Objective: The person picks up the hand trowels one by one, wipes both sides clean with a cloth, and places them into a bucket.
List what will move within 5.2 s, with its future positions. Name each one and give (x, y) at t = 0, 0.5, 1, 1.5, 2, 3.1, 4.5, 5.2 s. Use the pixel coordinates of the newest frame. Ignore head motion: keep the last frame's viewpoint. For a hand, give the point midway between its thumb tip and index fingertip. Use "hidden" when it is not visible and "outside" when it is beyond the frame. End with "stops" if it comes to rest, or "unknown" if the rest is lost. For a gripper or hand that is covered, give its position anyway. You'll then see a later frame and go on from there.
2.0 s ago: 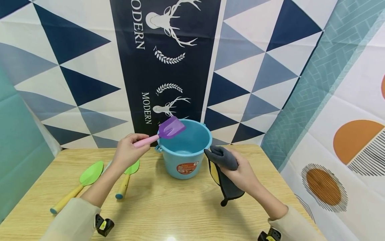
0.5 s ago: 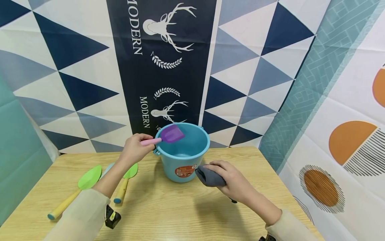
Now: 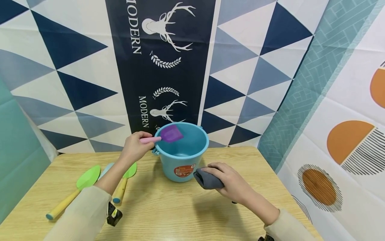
left hand: (159, 140) (159, 138) (161, 135) (163, 133) (165, 132) (166, 134) stops

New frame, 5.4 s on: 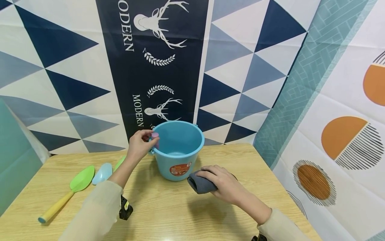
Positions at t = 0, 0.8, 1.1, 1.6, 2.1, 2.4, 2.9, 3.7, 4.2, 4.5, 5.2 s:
green trowel with yellow handle: (119, 164) (119, 164) (119, 164) (119, 164) (119, 164) (119, 164) (119, 164) (119, 164) (121, 184) stops
left hand: (162, 135) (157, 136) (152, 138) (145, 146) (137, 154) (130, 161) (123, 173) (123, 183) stops

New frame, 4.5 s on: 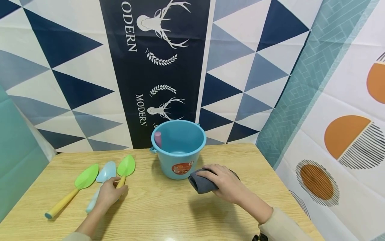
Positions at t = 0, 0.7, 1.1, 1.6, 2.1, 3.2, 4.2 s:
gray and yellow cloth: (207, 181) (207, 180) (207, 180) (207, 179) (206, 178) (202, 176) (200, 176)
green trowel with yellow handle: (123, 177) (123, 177) (122, 177) (121, 178) (121, 179) (133, 189) (146, 194)
left hand: (129, 183) (127, 182) (126, 181) (125, 182) (126, 183) (134, 194) (148, 199)
right hand: (208, 181) (208, 179) (208, 180) (208, 178) (207, 177) (203, 175) (201, 175)

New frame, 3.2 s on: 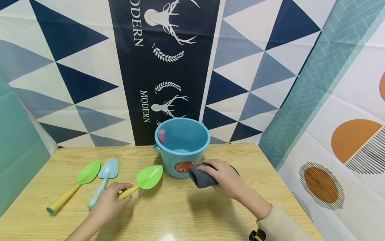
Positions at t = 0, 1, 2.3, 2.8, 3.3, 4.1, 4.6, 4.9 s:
gray and yellow cloth: (207, 175) (205, 176) (194, 181) (199, 178) (202, 177) (208, 175) (200, 184) (207, 180)
green trowel with yellow handle: (137, 187) (151, 193) (168, 196) (166, 192) (166, 190) (167, 186) (170, 183) (168, 186)
left hand: (137, 192) (151, 198) (168, 200) (165, 197) (165, 195) (167, 193) (169, 189) (167, 192)
right hand: (208, 175) (205, 175) (188, 184) (192, 182) (193, 178) (198, 177) (190, 190) (196, 183)

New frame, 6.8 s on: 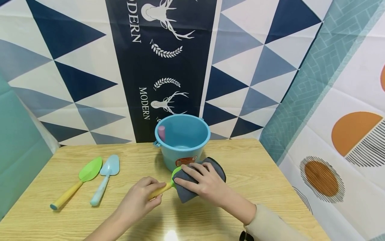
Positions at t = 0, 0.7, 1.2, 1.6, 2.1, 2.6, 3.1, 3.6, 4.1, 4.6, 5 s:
gray and yellow cloth: (199, 179) (209, 171) (203, 173) (210, 170) (201, 177) (207, 174) (198, 178) (210, 168) (214, 167) (210, 169) (202, 177)
green trowel with yellow handle: (170, 185) (167, 183) (169, 185) (166, 182) (170, 181) (166, 181) (169, 179) (165, 180) (167, 179) (169, 175) (172, 171)
left hand: (170, 190) (166, 190) (169, 190) (164, 189) (168, 188) (164, 188) (168, 186) (164, 187) (164, 186) (167, 183) (171, 178)
right hand: (187, 181) (199, 171) (193, 174) (200, 169) (189, 180) (197, 175) (186, 182) (201, 168) (214, 153) (212, 151) (204, 157)

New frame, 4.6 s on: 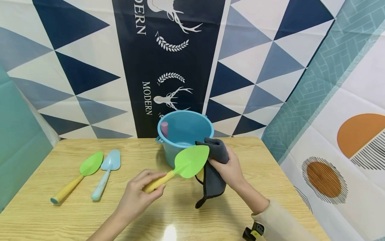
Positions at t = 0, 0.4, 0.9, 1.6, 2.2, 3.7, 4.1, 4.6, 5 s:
gray and yellow cloth: (214, 167) (206, 175) (213, 169) (204, 174) (214, 165) (206, 170) (197, 179) (212, 159) (205, 169)
green trowel with yellow handle: (173, 173) (176, 169) (177, 169) (184, 172) (182, 170) (179, 165) (179, 159) stops
left hand: (171, 181) (175, 177) (176, 176) (184, 178) (182, 177) (177, 173) (178, 166) (175, 169) (175, 167)
right hand: (216, 150) (209, 155) (214, 150) (209, 155) (218, 145) (212, 148) (199, 159) (218, 143) (208, 149)

